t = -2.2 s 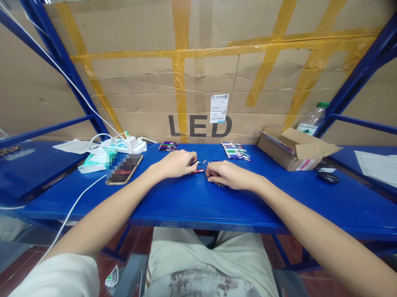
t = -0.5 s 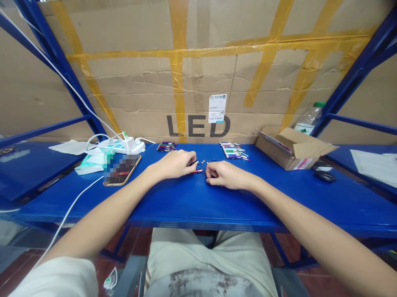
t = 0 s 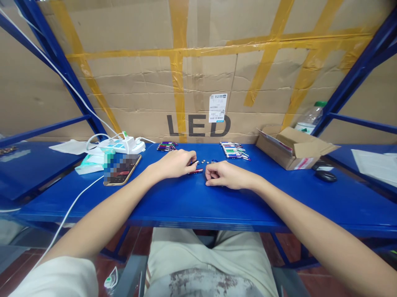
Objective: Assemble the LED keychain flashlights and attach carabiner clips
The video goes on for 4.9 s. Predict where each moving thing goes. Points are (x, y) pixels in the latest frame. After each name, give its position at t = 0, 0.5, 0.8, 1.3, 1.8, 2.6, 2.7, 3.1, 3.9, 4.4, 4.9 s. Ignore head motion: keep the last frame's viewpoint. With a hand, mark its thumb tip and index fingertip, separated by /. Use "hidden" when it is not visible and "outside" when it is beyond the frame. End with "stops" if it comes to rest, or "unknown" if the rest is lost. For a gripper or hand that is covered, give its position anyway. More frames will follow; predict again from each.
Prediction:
black mini LED flashlight: (194, 162) (196, 159) (197, 156) (198, 154) (202, 155) (204, 160) (204, 160) (204, 161) (204, 159) (202, 159) (199, 156)
left hand: (195, 165)/(192, 165) (197, 161)/(194, 160) (199, 159)/(197, 157) (200, 157)/(199, 155) (204, 159)/(201, 155) (207, 165)/(205, 161) (207, 165)/(205, 161) (208, 165)/(205, 161) (207, 162)/(206, 160) (206, 163)/(208, 159) (204, 178)/(208, 179)
right hand: (207, 184)/(212, 182) (209, 181)/(209, 181) (210, 181)/(210, 182) (212, 179)/(211, 178) (213, 161)/(214, 159) (210, 163)/(212, 160) (210, 162)/(212, 160) (209, 161)/(211, 159) (214, 157)/(214, 155) (216, 153)/(216, 153) (213, 158)/(214, 161)

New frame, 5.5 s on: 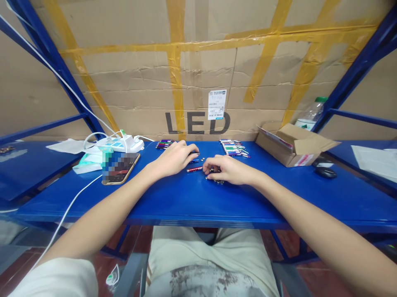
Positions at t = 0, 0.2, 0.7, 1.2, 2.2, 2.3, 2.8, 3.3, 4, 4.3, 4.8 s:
right hand: (208, 178)/(205, 174) (207, 178)/(203, 176) (207, 180)/(211, 180) (207, 179)/(211, 179) (209, 178)/(211, 180) (211, 178)/(212, 180) (211, 179)/(213, 179) (210, 178)/(213, 179) (209, 185)/(214, 182) (211, 183)/(207, 177) (212, 182)/(208, 178)

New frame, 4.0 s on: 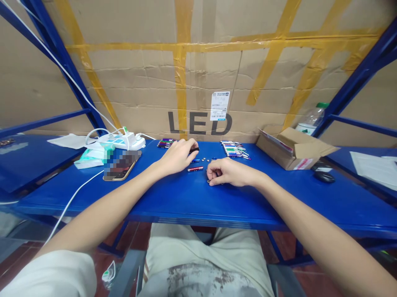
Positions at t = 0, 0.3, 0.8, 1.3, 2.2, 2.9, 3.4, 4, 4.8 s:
black mini LED flashlight: (194, 149) (195, 149) (195, 151) (208, 160) (207, 161) (207, 159) (206, 154) stops
left hand: (198, 151)/(196, 150) (198, 152)/(197, 150) (198, 153)/(197, 151) (215, 167)/(211, 161) (212, 166)/(208, 162) (211, 164)/(208, 160) (209, 159)/(208, 155) stops
right hand: (209, 185)/(214, 182) (211, 183)/(208, 177) (213, 182)/(208, 178) (217, 159)/(221, 150) (213, 161)/(216, 150) (215, 159)/(215, 148) (218, 154)/(217, 146) (219, 157)/(218, 153) (212, 162)/(217, 163)

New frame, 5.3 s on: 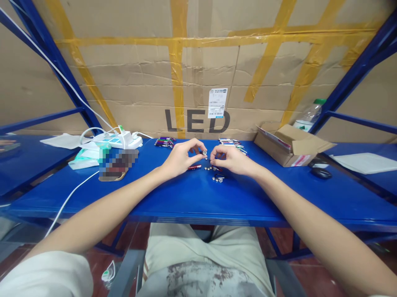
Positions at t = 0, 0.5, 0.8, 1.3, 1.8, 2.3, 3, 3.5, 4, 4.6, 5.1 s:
right hand: (211, 162)/(212, 162) (214, 180)/(215, 179) (214, 180)/(216, 180) (212, 179)/(210, 178) (210, 179)/(214, 178) (210, 178)/(214, 179) (210, 176)/(213, 178) (209, 176)/(212, 179) (211, 180)/(213, 181) (206, 179)/(212, 180) (209, 178)/(210, 178)

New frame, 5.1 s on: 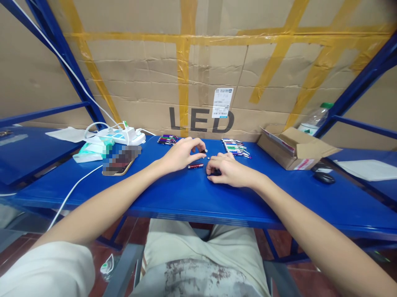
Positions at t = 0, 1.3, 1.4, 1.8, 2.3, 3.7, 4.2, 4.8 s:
black mini LED flashlight: (204, 151) (201, 146) (201, 147) (202, 147) (206, 155) (209, 158) (205, 148) (204, 148)
left hand: (205, 155)/(204, 151) (204, 151)/(201, 147) (204, 151)/(201, 147) (204, 152)/(202, 148) (210, 159)/(206, 155) (214, 163)/(210, 158) (207, 152)/(205, 149) (206, 152)/(206, 147)
right hand: (211, 177)/(211, 177) (216, 174)/(214, 173) (216, 174)/(213, 172) (215, 176)/(212, 172) (219, 161)/(219, 150) (217, 158)/(216, 145) (220, 176)/(219, 174) (221, 180)/(221, 181)

